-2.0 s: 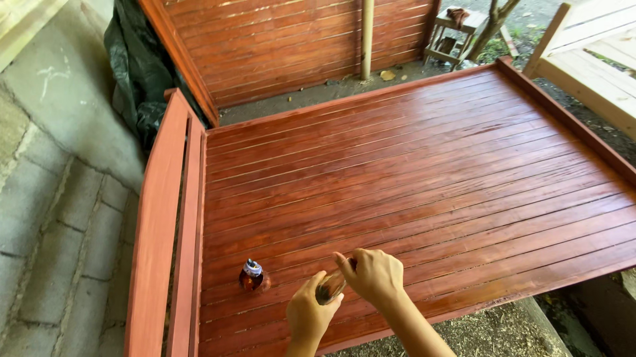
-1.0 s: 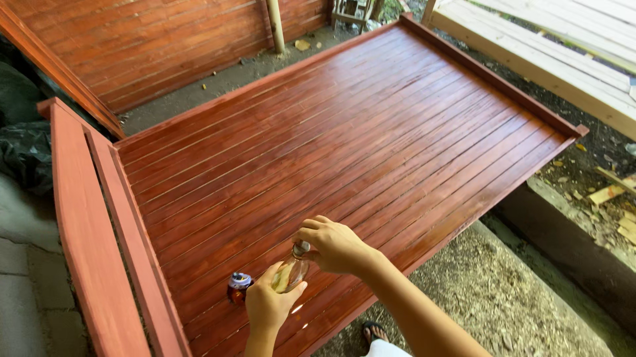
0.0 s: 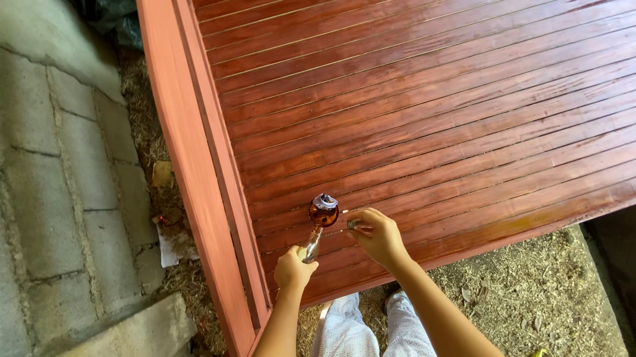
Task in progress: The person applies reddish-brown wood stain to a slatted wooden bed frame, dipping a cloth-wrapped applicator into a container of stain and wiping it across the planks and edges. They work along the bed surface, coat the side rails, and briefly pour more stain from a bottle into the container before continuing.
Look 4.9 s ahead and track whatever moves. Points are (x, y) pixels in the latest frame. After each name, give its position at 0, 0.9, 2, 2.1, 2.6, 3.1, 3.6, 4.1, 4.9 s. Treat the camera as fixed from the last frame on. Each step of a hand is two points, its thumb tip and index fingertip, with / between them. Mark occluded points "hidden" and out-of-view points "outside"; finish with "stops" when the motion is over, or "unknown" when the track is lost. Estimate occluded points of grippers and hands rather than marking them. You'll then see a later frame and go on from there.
small glass stain bottle: (311, 247) (315, 243) (317, 241) (318, 241) (319, 236) (324, 222) stops
small metal bottle cap: (352, 225) (339, 208) (350, 204) (350, 204) (353, 207) (352, 206) (346, 215) hidden hidden
left hand: (318, 263)/(301, 247) (322, 261)/(306, 251) (326, 261)/(309, 254) (326, 261)/(309, 254) (327, 251)/(311, 243) (335, 234)/(320, 214) (335, 241)/(332, 210) (336, 236)/(325, 203) (336, 240)/(326, 203)
right hand: (349, 231)/(348, 217) (338, 215)/(336, 203) (352, 210)/(351, 199) (352, 211)/(351, 200) (355, 214)/(354, 202) (356, 212)/(352, 197) (350, 213)/(338, 203) (342, 196)/(354, 191) (327, 206)/(362, 202)

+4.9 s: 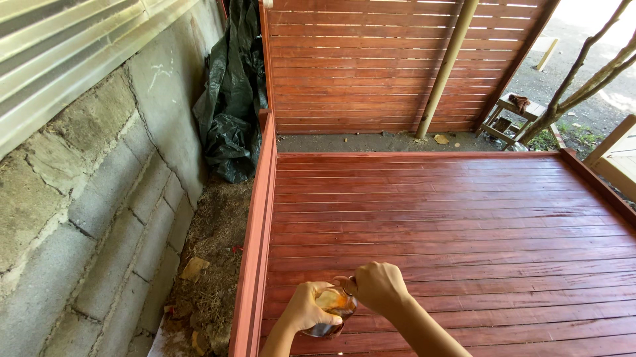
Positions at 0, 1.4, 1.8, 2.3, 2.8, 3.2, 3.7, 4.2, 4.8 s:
small glass stain bottle: (335, 300) (323, 304) (311, 311) (290, 307) (298, 312) (294, 319) stops
small metal bottle cap: hidden (339, 286) (323, 292) (295, 298) (298, 310) (295, 319) (294, 310) stops
cut plastic stain container: (321, 328) (321, 328) (321, 328) (321, 328) (321, 328) (332, 326) (338, 321) (375, 327) outside
cloth-wrapped brush: (333, 306) (333, 306) (333, 306) (333, 306) (333, 306) (333, 306) (342, 313) (379, 345) outside
left hand: (340, 322)/(338, 289) (339, 321)/(326, 295) (330, 317)/(312, 299) (301, 315)/(288, 307) (308, 327)/(294, 317) (306, 337)/(285, 323) outside/(316, 341) (373, 343)/(355, 317) outside/(417, 344)
right hand: (340, 283)/(366, 290) (334, 295)/(343, 289) (320, 310)/(322, 292) (343, 305)/(345, 303) (355, 342)/(361, 318) outside/(343, 312) (334, 350)/(351, 310) outside/(380, 343) outside

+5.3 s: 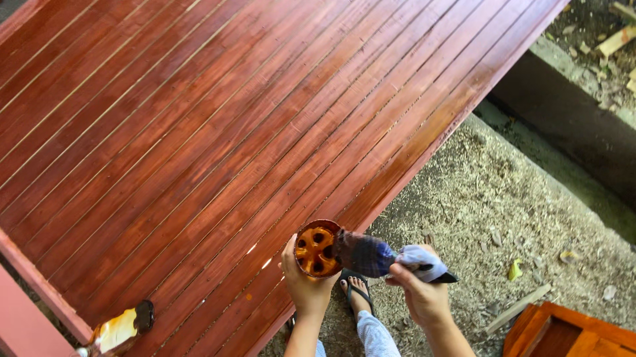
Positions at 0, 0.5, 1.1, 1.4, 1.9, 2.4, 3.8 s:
cut plastic stain container: (319, 250) (322, 240) (351, 200) (373, 178) (389, 162) (400, 151) (410, 134)
cloth-wrapped brush: (393, 261) (414, 234) (452, 180) (463, 164) (476, 144) (476, 153) (463, 158)
left hand: (341, 261)/(294, 238) (334, 260)/(303, 223) (359, 223)/(332, 189) (380, 203)/(352, 170) (394, 188)/(366, 153) (408, 176)/(375, 145) (417, 164)/(388, 130)
right hand: (398, 268)/(406, 257) (411, 234)/(425, 231) (447, 181)/(457, 183) (452, 170)/(461, 171) (466, 149)/(475, 149) (461, 156)/(467, 155) (451, 164)/(454, 161)

